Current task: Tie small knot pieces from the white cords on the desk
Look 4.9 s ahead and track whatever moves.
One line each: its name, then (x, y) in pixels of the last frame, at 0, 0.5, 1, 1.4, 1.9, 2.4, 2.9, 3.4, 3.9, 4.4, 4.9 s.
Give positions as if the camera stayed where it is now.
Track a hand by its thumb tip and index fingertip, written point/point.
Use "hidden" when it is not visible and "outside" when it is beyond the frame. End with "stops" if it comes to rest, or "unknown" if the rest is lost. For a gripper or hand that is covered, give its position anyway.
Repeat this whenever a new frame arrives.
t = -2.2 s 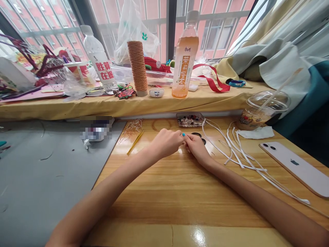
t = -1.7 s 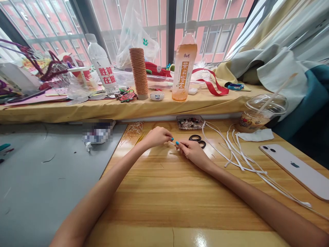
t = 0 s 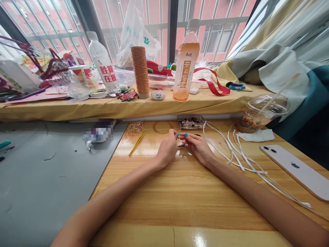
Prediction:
left hand: (177, 136)/(178, 136) (178, 136)/(180, 137) (180, 137)/(182, 139) (180, 137)/(182, 139) (179, 137)/(181, 137) (181, 138)/(182, 139) (176, 129)/(179, 132) (182, 138)/(180, 138) (185, 144)/(181, 139) (182, 141)/(185, 145) (182, 142)/(188, 141)
right hand: (185, 136)/(182, 136) (188, 133)/(185, 134) (184, 137)/(182, 135) (183, 139)/(181, 137) (183, 139)/(181, 139) (184, 137)/(183, 140) (185, 136)/(186, 140) (183, 137)/(182, 141) (181, 138)/(182, 143) (183, 139)/(183, 142) (183, 141)/(180, 142)

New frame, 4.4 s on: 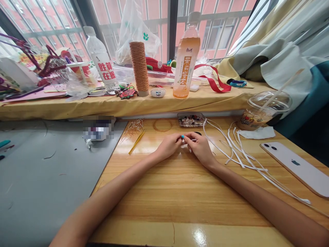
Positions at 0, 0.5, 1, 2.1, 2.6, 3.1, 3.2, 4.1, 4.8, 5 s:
short white cord piece: (183, 141) (182, 139) (183, 142) (184, 139) (184, 138) (192, 135) (192, 135) (191, 135) (196, 133) (192, 141)
left hand: (182, 139)/(185, 142) (182, 140)/(188, 139) (180, 140)/(185, 141) (181, 139)/(184, 137) (176, 137)/(179, 139) (175, 139)/(182, 138) (175, 139)/(183, 137) (171, 139)/(175, 136) (180, 142)/(185, 143) (182, 137)/(182, 141)
right hand: (183, 137)/(183, 140) (184, 139)/(180, 140) (185, 136)/(183, 139) (185, 134)/(186, 139) (188, 131)/(187, 134) (195, 128)/(195, 130) (196, 127)/(195, 129) (194, 128)/(193, 130) (200, 126)/(199, 129) (196, 130)/(197, 131)

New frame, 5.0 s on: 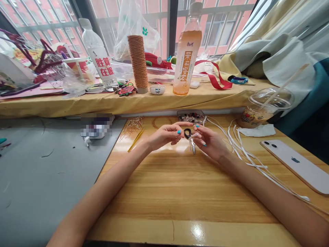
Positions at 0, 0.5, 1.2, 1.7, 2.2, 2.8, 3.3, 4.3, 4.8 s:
short white cord piece: (192, 139) (184, 143) (181, 144) (182, 145) (179, 140) (187, 134) stops
left hand: (182, 135)/(182, 139) (181, 134)/(177, 137) (179, 137)/(176, 139) (175, 133)/(171, 136) (180, 125)/(183, 125) (182, 128)/(184, 129) (185, 134)/(186, 133) (182, 134)/(188, 132) (173, 129)/(180, 124)
right hand: (196, 127)/(197, 129) (187, 134)/(187, 137) (185, 137)/(185, 141) (189, 137)/(185, 139) (181, 145)/(173, 139) (190, 138)/(187, 138) (191, 137)/(189, 137) (190, 136)/(186, 133) (192, 135)/(188, 133)

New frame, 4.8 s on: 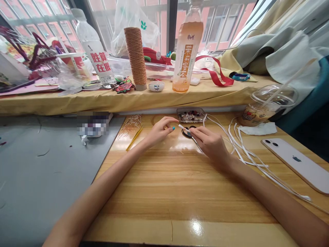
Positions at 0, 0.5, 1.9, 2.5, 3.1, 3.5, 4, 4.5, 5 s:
short white cord piece: (187, 132) (183, 139) (187, 140) (187, 143) (180, 150) (181, 147) (191, 127) (182, 129) (177, 126)
left hand: (173, 128)/(180, 122) (181, 134)/(183, 134) (186, 141)/(188, 144) (184, 132)/(186, 135) (182, 133)/(180, 137) (180, 129)/(179, 134) (184, 136)/(186, 124) (186, 132)/(189, 133) (175, 122)/(183, 133)
right hand: (192, 134)/(188, 132) (185, 137)/(181, 134) (197, 122)/(200, 135) (197, 122)/(199, 135) (189, 129)/(195, 140) (193, 126)/(196, 140) (207, 119)/(211, 138) (205, 121)/(206, 139) (189, 138)/(185, 137)

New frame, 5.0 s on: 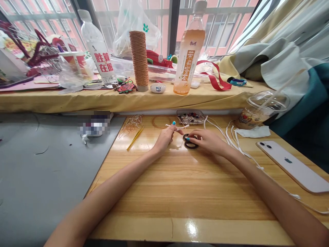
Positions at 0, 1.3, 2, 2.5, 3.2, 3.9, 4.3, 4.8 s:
short white cord piece: (178, 127) (182, 128) (184, 137) (188, 140) (186, 138) (188, 143) (187, 141) (188, 144)
black-handled scissors: (192, 141) (206, 152) (209, 153) (212, 154) (213, 154) (213, 152) (213, 155) (209, 155)
left hand: (176, 123)/(183, 134) (179, 129)/(184, 128) (181, 137)/(183, 134) (183, 139)/(182, 140) (180, 135)/(179, 139) (181, 139)/(184, 143) (181, 138)/(183, 141) (182, 141)/(184, 143)
right hand: (188, 138)/(185, 138) (210, 156)/(205, 151) unknown

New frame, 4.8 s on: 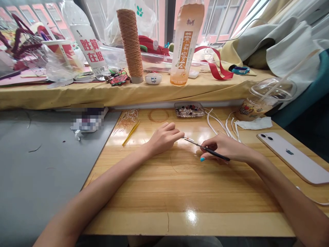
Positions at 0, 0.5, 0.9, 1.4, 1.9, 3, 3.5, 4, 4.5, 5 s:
short white cord piece: (186, 138) (185, 135) (186, 138) (186, 136) (186, 135) (195, 138) (172, 148) (171, 144) stops
black-handled scissors: (207, 149) (208, 148) (206, 148) (206, 149) (210, 143) (204, 134) stops
yellow tweezers: (131, 133) (131, 133) (131, 133) (131, 133) (131, 133) (131, 133) (131, 133) (133, 127) (191, 155) (220, 120)
left hand: (180, 135)/(181, 137) (177, 131)/(179, 134) (178, 134)/(180, 137) (178, 133)/(179, 136) (179, 132)/(179, 134) (190, 138)/(194, 139) (155, 147)/(154, 152) (135, 135)/(131, 136) (174, 167)/(178, 164) (152, 184)/(164, 163)
right hand: (201, 158)/(211, 159) (200, 156)/(208, 157) (199, 156)/(203, 157) (199, 158)/(210, 159) (201, 147)/(204, 147) (194, 132)/(185, 138) (189, 153)/(181, 153) (187, 144)/(186, 130) (189, 152)/(175, 150) (215, 120)/(209, 127)

